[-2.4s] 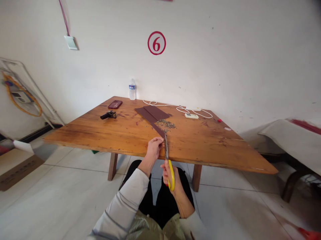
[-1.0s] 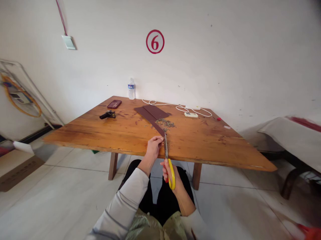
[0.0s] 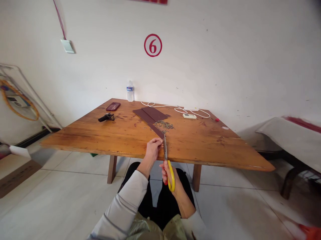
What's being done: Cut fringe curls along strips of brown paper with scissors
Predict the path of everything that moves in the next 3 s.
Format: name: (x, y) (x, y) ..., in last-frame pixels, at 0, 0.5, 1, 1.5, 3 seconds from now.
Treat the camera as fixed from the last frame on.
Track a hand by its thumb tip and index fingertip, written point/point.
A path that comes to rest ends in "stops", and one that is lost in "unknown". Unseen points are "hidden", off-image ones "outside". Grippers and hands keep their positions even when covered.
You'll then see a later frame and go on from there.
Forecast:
scissors with yellow and red handles: (167, 162) (167, 161) (167, 162) (168, 162) (174, 164)
right hand: (162, 159)/(160, 164) (159, 155)/(161, 167) (159, 155)/(160, 167) (160, 156)/(161, 168) (174, 160)/(166, 167)

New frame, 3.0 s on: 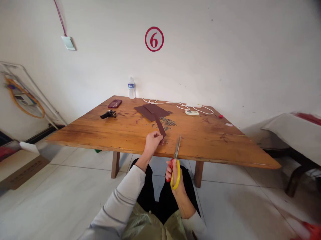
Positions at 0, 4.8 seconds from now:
scissors with yellow and red handles: (175, 161) (171, 151)
brown paper strip: (161, 128) (161, 142)
left hand: (165, 138)/(160, 139) (163, 139)/(157, 145)
right hand: (176, 157)/(167, 164) (174, 147)/(164, 162)

